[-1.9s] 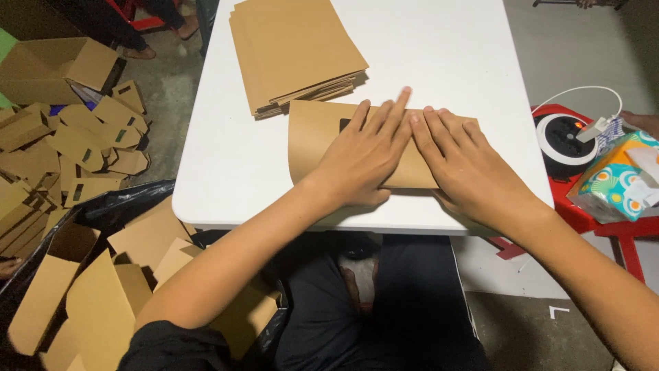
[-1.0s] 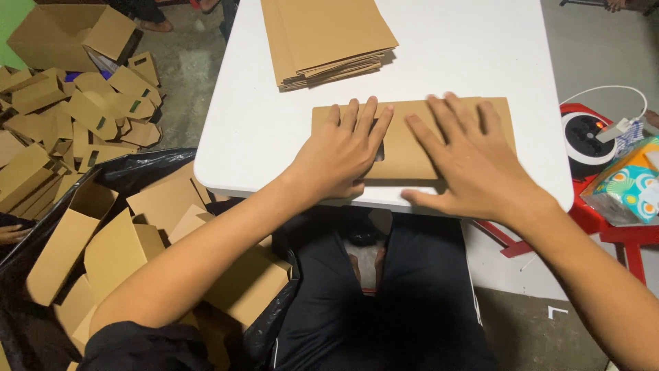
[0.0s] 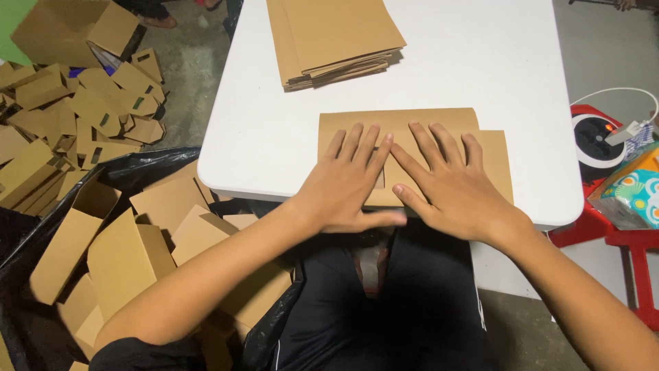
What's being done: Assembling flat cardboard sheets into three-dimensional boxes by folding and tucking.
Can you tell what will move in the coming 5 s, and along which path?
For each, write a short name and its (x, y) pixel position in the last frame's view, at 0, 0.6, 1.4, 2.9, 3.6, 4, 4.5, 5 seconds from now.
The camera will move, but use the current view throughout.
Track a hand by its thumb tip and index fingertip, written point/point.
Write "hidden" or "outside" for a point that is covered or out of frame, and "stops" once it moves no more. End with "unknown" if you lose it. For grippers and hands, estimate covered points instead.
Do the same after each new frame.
brown cardboard box sleeve with window cutout: (414, 159) (416, 141) (415, 138) (424, 135) (426, 134) (422, 134) (424, 136) (417, 141)
left hand: (404, 222)/(388, 137) (407, 159)/(379, 112) (447, 151)/(405, 102) (385, 123)/(362, 94) (421, 120)/(411, 59) (469, 189)/(488, 133) (418, 157)/(424, 94) (364, 116)/(355, 75)
right hand: (396, 188)/(389, 142) (380, 131)/(383, 106) (436, 126)/(452, 99) (405, 139)/(412, 80) (420, 131)/(431, 86) (428, 134)/(438, 83) (441, 127)/(436, 83) (389, 211)/(399, 122)

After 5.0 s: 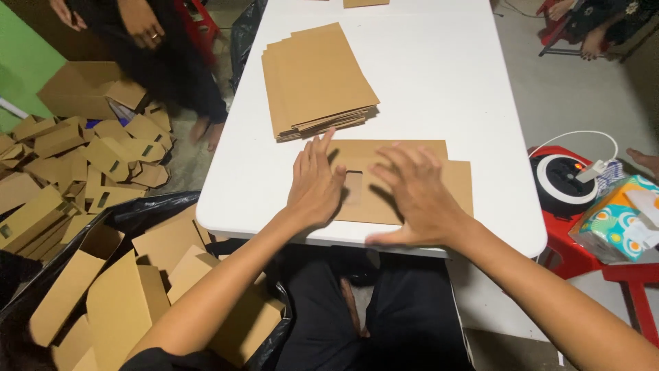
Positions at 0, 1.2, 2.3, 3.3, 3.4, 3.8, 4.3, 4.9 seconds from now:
brown cardboard box sleeve with window cutout: (385, 183) outside outside outside outside outside outside outside
left hand: (337, 164)/(332, 129) outside outside outside outside outside (435, 50)/outside (438, 25)/outside
right hand: (366, 246)/(369, 168) outside outside outside outside outside outside outside

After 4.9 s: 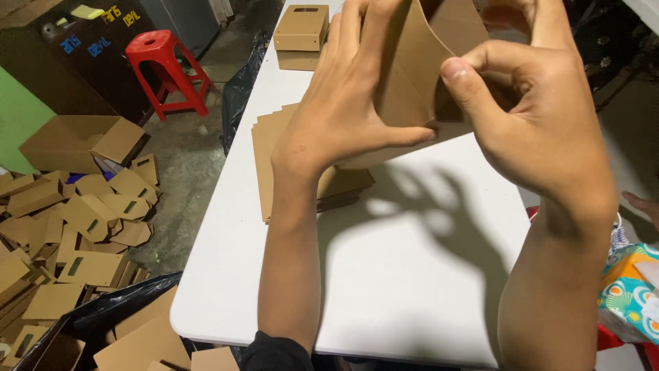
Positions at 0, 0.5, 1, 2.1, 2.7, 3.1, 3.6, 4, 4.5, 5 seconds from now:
brown cardboard box sleeve with window cutout: (417, 88) (417, 64) (416, 61) (418, 73) (395, 74) (392, 75) (388, 69) (383, 79) (369, 87) (389, 71)
left hand: (440, 136)/outside (446, 123)/outside (428, 119)/outside (446, 132)/outside (434, 72)/outside (432, 73)/outside (443, 77)/outside (416, 57)/outside (402, 61)/outside (445, 49)/outside
right hand: (453, 61)/(444, 84) (447, 71)/(447, 93) (447, 76)/(442, 106) (458, 74)/(443, 94) (462, 36)/(486, 8) (469, 66)/(477, 1) (496, 66)/(437, 30) (433, 46)/outside (415, 68)/(419, 20) (414, 57)/(480, 1)

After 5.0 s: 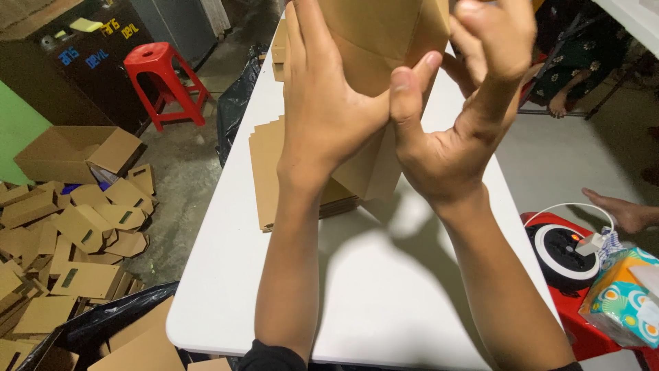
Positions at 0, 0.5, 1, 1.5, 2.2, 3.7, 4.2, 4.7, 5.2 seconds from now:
brown cardboard box sleeve with window cutout: (383, 82) (384, 85) (383, 85) (379, 82) (382, 76) (408, 71) (396, 86) (386, 112) (406, 82)
left hand: (436, 62)/outside (432, 71)/outside (439, 72)/outside (429, 73)/outside (437, 83)/outside (444, 102)/outside (395, 100)/outside (393, 127)/(388, 67) (329, 17)/outside
right hand: (407, 69)/(466, 18) (429, 71)/(441, 12) (427, 80)/(429, 13) (418, 73)/(429, 24) (429, 84)/(427, 26) (441, 60)/outside (471, 51)/(451, 73) (460, 57)/(499, 114) (378, 107)/outside

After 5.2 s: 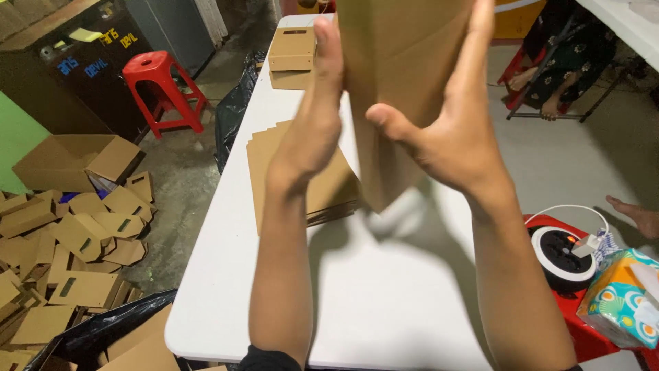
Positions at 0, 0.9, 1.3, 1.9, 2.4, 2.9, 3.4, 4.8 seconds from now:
brown cardboard box sleeve with window cutout: (399, 88) (380, 104) (389, 99) (378, 107) (373, 112) (380, 99) (393, 99) (390, 94)
left hand: (325, 28)/outside (415, 80)/outside (442, 90)/outside (394, 68)/(348, 7) (414, 80)/outside (364, 56)/(350, 5) (369, 119)/(372, 111) (368, 119)/(334, 110)
right hand: (373, 112)/outside (425, 73)/(422, 11) (478, 82)/(434, 62) (470, 84)/(498, 21) (429, 86)/(436, 15) (427, 74)/(435, 82) (407, 153)/(393, 124) (407, 121)/(438, 29)

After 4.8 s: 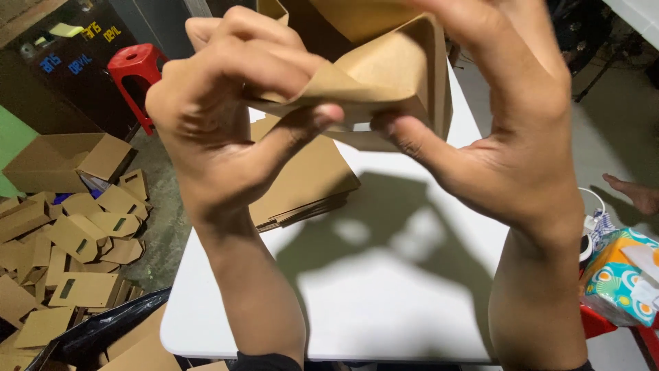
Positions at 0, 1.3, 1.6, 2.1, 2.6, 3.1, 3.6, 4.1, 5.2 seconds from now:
brown cardboard box sleeve with window cutout: (366, 77) (361, 78) (355, 81) (366, 70) (330, 111) (390, 161) (399, 279) (411, 269) (407, 264)
left hand: (343, 105)/(306, 98) (331, 48)/outside (330, 46)/(243, 2) (387, 67)/outside (335, 137)/outside (386, 166)/(369, 27) (420, 340)/(329, 199) (466, 328)/(328, 224) (461, 317)/(343, 240)
right hand: (386, 107)/(414, 4) (336, 107)/(433, 27) (332, 100)/(388, 50) (366, 66)/(509, 28) (413, 99)/(344, 53) (451, 96)/(449, 115) (413, 339)/(466, 281) (431, 315)/(493, 297) (422, 295)/(446, 253)

